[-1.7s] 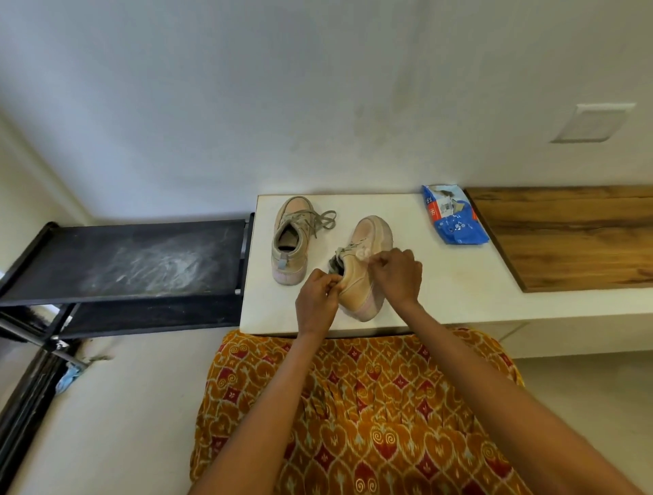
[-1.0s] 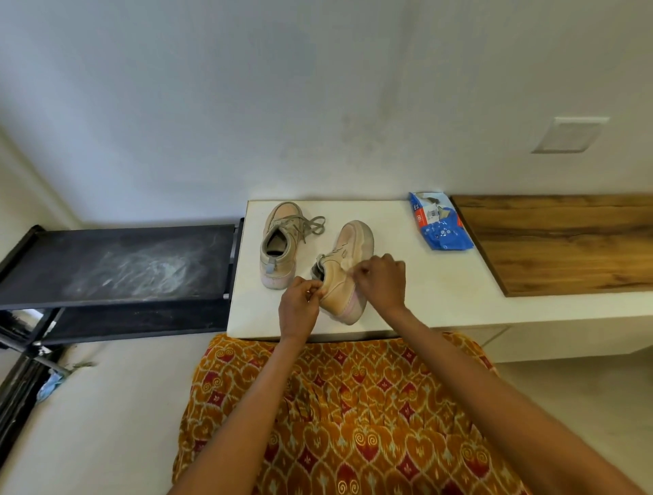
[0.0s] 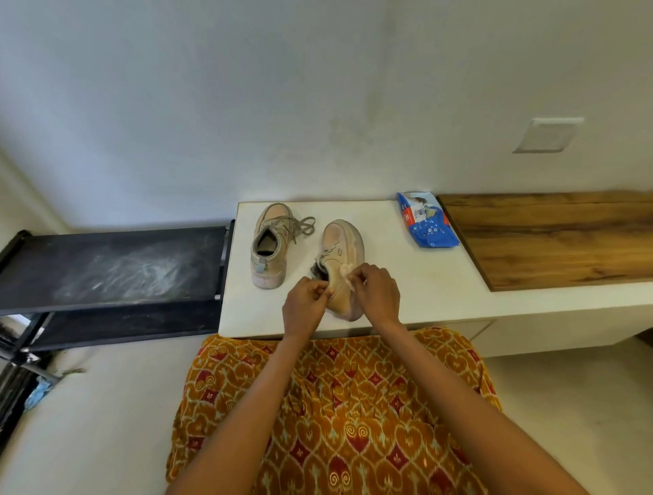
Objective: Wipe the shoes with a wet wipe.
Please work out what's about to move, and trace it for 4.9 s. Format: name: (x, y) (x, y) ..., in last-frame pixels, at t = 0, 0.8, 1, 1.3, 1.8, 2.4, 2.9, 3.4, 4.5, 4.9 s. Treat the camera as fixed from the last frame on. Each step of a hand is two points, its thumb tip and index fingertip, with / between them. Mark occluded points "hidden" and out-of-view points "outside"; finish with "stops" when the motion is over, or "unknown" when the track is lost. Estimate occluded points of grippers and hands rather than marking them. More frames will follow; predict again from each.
beige sneaker with tucked laces: (341, 265) (359, 268) (355, 262) (345, 259) (343, 257) (335, 253) (341, 251) (342, 256) (335, 248) (340, 248)
crumpled wet wipe: (348, 274) (378, 280) (369, 279) (356, 253) (351, 255) (327, 274) (332, 272) (353, 288) (374, 267) (372, 268)
left hand: (329, 287)/(329, 285) (359, 284)/(361, 281) (351, 279)/(354, 274) (339, 287)/(338, 280) (335, 286)/(338, 283) (318, 299)/(324, 295) (328, 285)/(330, 287) (327, 288)/(329, 286) (365, 259)/(366, 262) (366, 257)/(365, 260)
right hand: (354, 274)/(354, 276) (376, 281)/(375, 282) (369, 280)/(370, 281) (365, 255)/(361, 252) (359, 254)/(357, 252) (336, 270)/(334, 268) (338, 272)/(341, 268) (361, 287)/(362, 285) (382, 267)/(379, 270) (380, 271)/(378, 273)

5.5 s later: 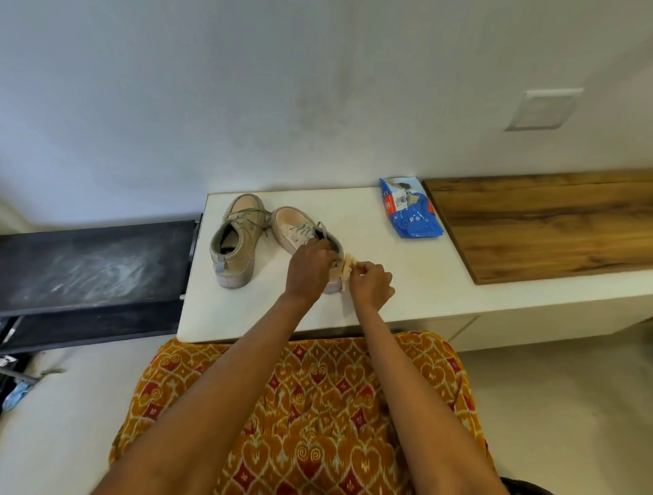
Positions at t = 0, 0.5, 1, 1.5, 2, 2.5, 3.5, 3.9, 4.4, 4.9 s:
beige sneaker with tucked laces: (308, 243) (311, 248) (311, 251) (320, 253) (315, 253) (315, 253) (327, 235) (329, 237) (328, 236) (333, 239)
crumpled wet wipe: (348, 267) (326, 253) (303, 279) (310, 285) (317, 292) (303, 274) (336, 240) (306, 214) (289, 213) (318, 222)
left hand: (332, 264)/(335, 261) (320, 256)/(326, 252) (300, 274)/(297, 275) (311, 284)/(303, 283) (315, 295)/(312, 292) (299, 274)/(298, 272) (330, 239)/(331, 237) (303, 221)/(307, 224) (287, 220)/(290, 221) (315, 226)/(314, 225)
right hand: (361, 265)/(360, 265) (334, 247)/(336, 249) (330, 248)/(331, 238) (327, 256)/(332, 249) (330, 256)/(334, 249) (328, 257)/(331, 249) (349, 250)/(351, 241) (350, 253)/(349, 243) (349, 254)/(349, 243) (357, 240)/(359, 236)

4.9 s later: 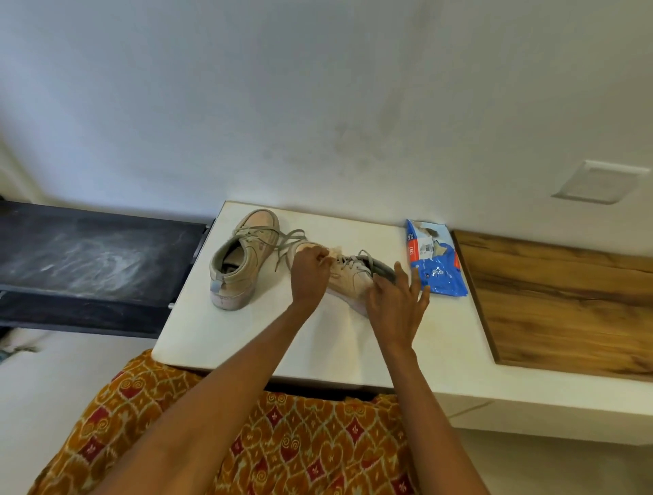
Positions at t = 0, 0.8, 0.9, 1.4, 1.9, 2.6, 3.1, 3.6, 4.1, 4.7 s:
crumpled wet wipe: (334, 255) (318, 250) (327, 255) (329, 257) (305, 236) (318, 286) (328, 269) (332, 253) (341, 265) (328, 277)
left hand: (330, 259)/(329, 258) (302, 246)/(309, 247) (314, 253)/(318, 255) (323, 258)/(323, 258) (291, 238)/(297, 237) (316, 289)/(313, 285) (324, 270)/(324, 267) (324, 251)/(328, 249) (332, 271)/(334, 267) (326, 277)/(324, 272)
right hand: (373, 285)/(376, 281) (367, 289)/(371, 279) (366, 292)/(371, 279) (370, 287)/(371, 279) (367, 290)/(372, 281) (373, 286)/(373, 281) (352, 287)/(359, 276) (358, 300)/(362, 276) (354, 289)/(359, 265) (347, 296)/(346, 288)

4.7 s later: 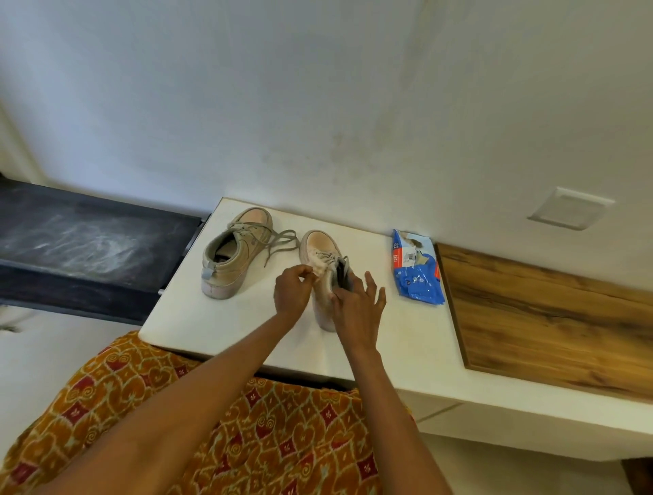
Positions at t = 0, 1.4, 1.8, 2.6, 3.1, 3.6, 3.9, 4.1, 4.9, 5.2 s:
beige sneaker with tucked laces: (326, 276) (331, 266) (337, 267) (341, 268) (344, 271) (344, 271) (345, 272) (344, 272) (342, 270) (340, 278)
crumpled wet wipe: (315, 275) (314, 268) (324, 249) (320, 271) (320, 284) (323, 280) (322, 301) (325, 275) (322, 308) (364, 304)
left hand: (313, 275)/(312, 270) (311, 273)/(312, 267) (322, 259)/(324, 254) (322, 277)/(323, 274) (318, 288)/(321, 290) (319, 283)/(319, 286) (319, 301)/(319, 302) (321, 278)/(322, 278) (323, 304)/(325, 306) (322, 283)/(329, 273)
right hand: (331, 292)/(331, 285) (336, 285)/(335, 280) (334, 290)/(335, 280) (340, 289)/(340, 280) (341, 287)/(341, 283) (339, 290)/(340, 282) (341, 289)/(341, 283) (339, 289)/(340, 280) (327, 311)/(322, 293) (376, 302)/(378, 292)

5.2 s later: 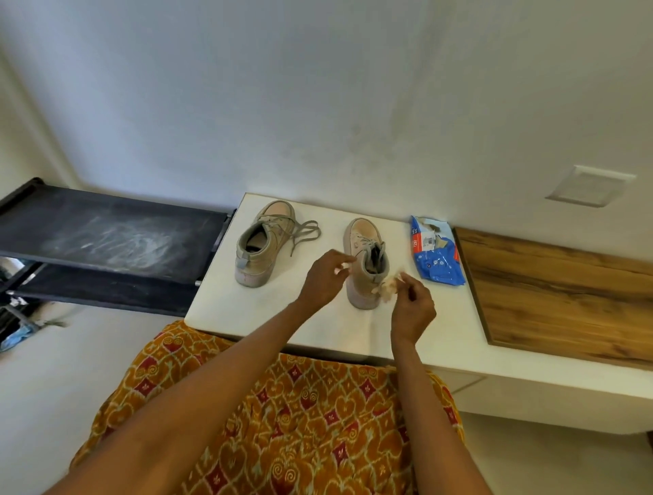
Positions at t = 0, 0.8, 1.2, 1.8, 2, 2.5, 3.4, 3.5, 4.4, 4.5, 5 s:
beige sneaker with tucked laces: (365, 262) (367, 260) (369, 260) (369, 254) (370, 254) (371, 255) (365, 268) (364, 269) (350, 273) (352, 274) (355, 273)
crumpled wet wipe: (389, 287) (385, 292) (386, 293) (378, 284) (381, 285) (386, 288) (372, 272) (369, 266) (363, 268) (368, 270) (385, 275)
left hand: (348, 268)/(354, 259) (366, 273)/(369, 272) (369, 273)/(370, 273) (379, 266)/(379, 270) (379, 265)/(379, 268) (385, 266)/(380, 266) (338, 275)/(341, 276) (335, 272)/(339, 274) (299, 275)/(319, 259) (306, 282)/(318, 262) (319, 288)/(329, 265)
right hand: (401, 284)/(402, 275) (391, 291)/(394, 284) (390, 293)/(391, 287) (377, 284)/(383, 289) (380, 283)/(385, 286) (392, 288)/(394, 284) (375, 270)/(377, 270) (373, 266)/(375, 265) (364, 265)/(364, 259) (369, 268)/(368, 263) (391, 278)/(387, 271)

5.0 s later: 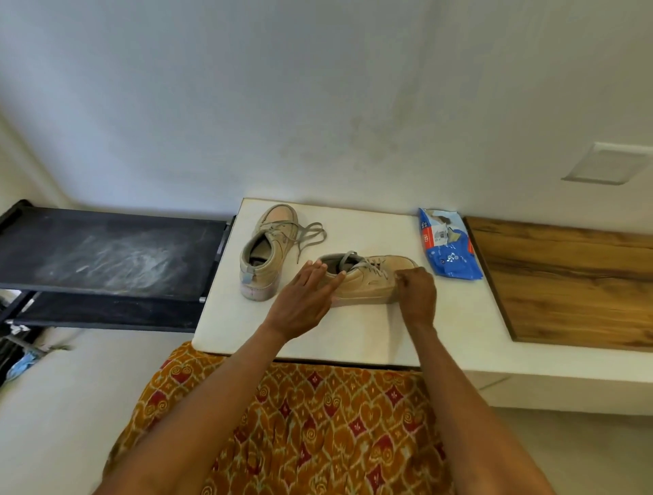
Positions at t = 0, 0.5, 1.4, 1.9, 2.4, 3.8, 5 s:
beige sneaker with tucked laces: (367, 280) (365, 277) (365, 276) (364, 276) (366, 275) (359, 269) (352, 271)
crumpled wet wipe: (397, 277) (409, 264) (393, 262) (396, 239) (401, 247) (376, 275) (373, 295)
left hand: (330, 297)/(339, 273) (329, 289)/(341, 272) (335, 286)/(345, 273) (336, 286)/(346, 273) (336, 289)/(347, 274) (341, 288)/(346, 278) (352, 309)/(356, 292)
right hand: (404, 279)/(399, 272) (415, 264)/(411, 260) (396, 265)/(395, 261) (395, 258)/(394, 251) (410, 251)/(406, 247) (378, 278)/(378, 277) (378, 302)/(374, 291)

